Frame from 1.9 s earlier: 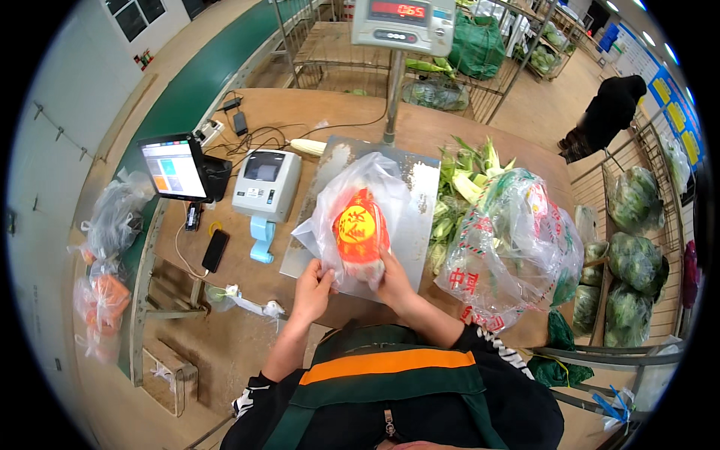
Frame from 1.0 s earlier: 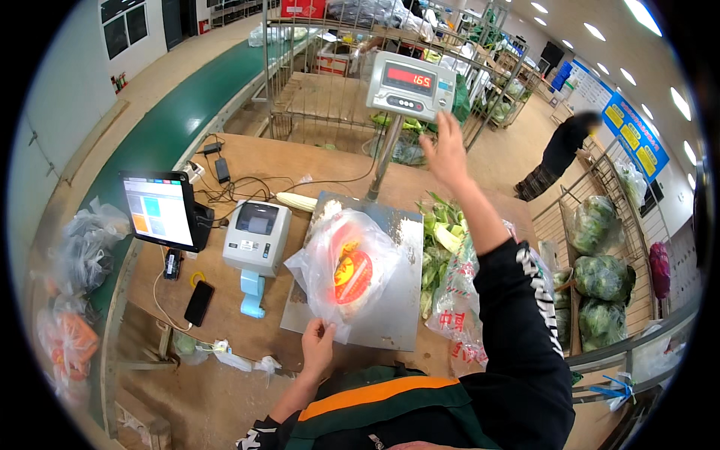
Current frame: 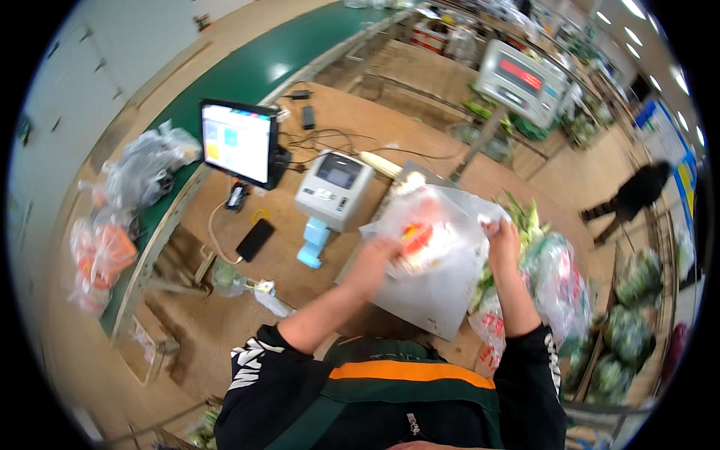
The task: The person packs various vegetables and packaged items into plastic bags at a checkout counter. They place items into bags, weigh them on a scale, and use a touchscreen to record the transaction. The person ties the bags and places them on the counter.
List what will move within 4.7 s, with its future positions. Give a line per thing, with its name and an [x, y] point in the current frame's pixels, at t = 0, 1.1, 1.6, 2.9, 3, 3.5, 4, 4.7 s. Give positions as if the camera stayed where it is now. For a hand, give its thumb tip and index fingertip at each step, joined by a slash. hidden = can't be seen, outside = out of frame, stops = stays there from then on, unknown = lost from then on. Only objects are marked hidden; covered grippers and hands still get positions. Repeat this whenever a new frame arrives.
translucent bag with red-and-yellow food packet: [425, 233] [461, 276] [424, 285] [342, 217] [342, 217] [384, 267] [161, 214] [169, 123]
left hand: [395, 244]/[400, 254] [402, 284]/[403, 295] [361, 241]/[366, 251] [318, 249]/[321, 241] [310, 246]/[309, 232] [267, 292]/[269, 286] [243, 257]/[244, 231] [171, 115]/[172, 115]
right hand: [503, 218]/[497, 220] [455, 288]/[442, 288] [429, 317]/[433, 321] [341, 216]/[341, 214] [399, 222]/[396, 212] [433, 295]/[438, 300] [253, 230]/[254, 238] [225, 258]/[232, 256]

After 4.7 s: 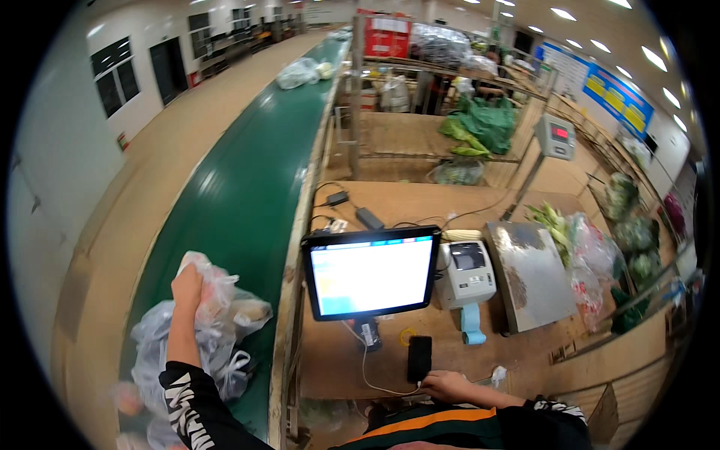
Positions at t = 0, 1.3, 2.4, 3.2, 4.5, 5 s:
large clear plastic bag with red and green print: [589, 264] [589, 264] [586, 261] [620, 246] hidden hidden
empty pale purple plastic bag: hidden hidden [597, 244] [615, 256] [610, 407] [617, 399]
left hand: [195, 274]/[194, 274] [557, 268]/[553, 263] [586, 247]/[586, 244] [608, 210]/[607, 215] [617, 406]/[620, 403] [588, 406]/[598, 405]
right hand: [423, 391]/[424, 385] [547, 435]/[548, 436] [563, 429]/[559, 432] [572, 404]/[568, 410] unknown

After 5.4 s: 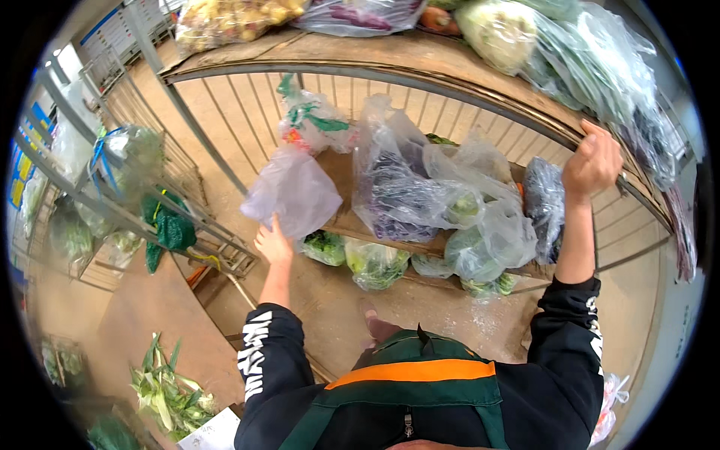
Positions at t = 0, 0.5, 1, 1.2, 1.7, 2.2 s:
empty pale purple plastic bag: [292, 192] [274, 269] [433, 282] [448, 303] [258, 298] [256, 316]
left hand: [289, 238]/[272, 216] [247, 282]/[243, 281] [381, 289]/[385, 294] [436, 308]/[435, 287] [283, 311]/[258, 298] [388, 339]/[378, 334]
right hand: [594, 133]/[585, 125] [573, 129]/[577, 128] [443, 301]/[463, 243] [424, 309]/[412, 298] [460, 299]/[461, 293] [525, 240]/[533, 243]

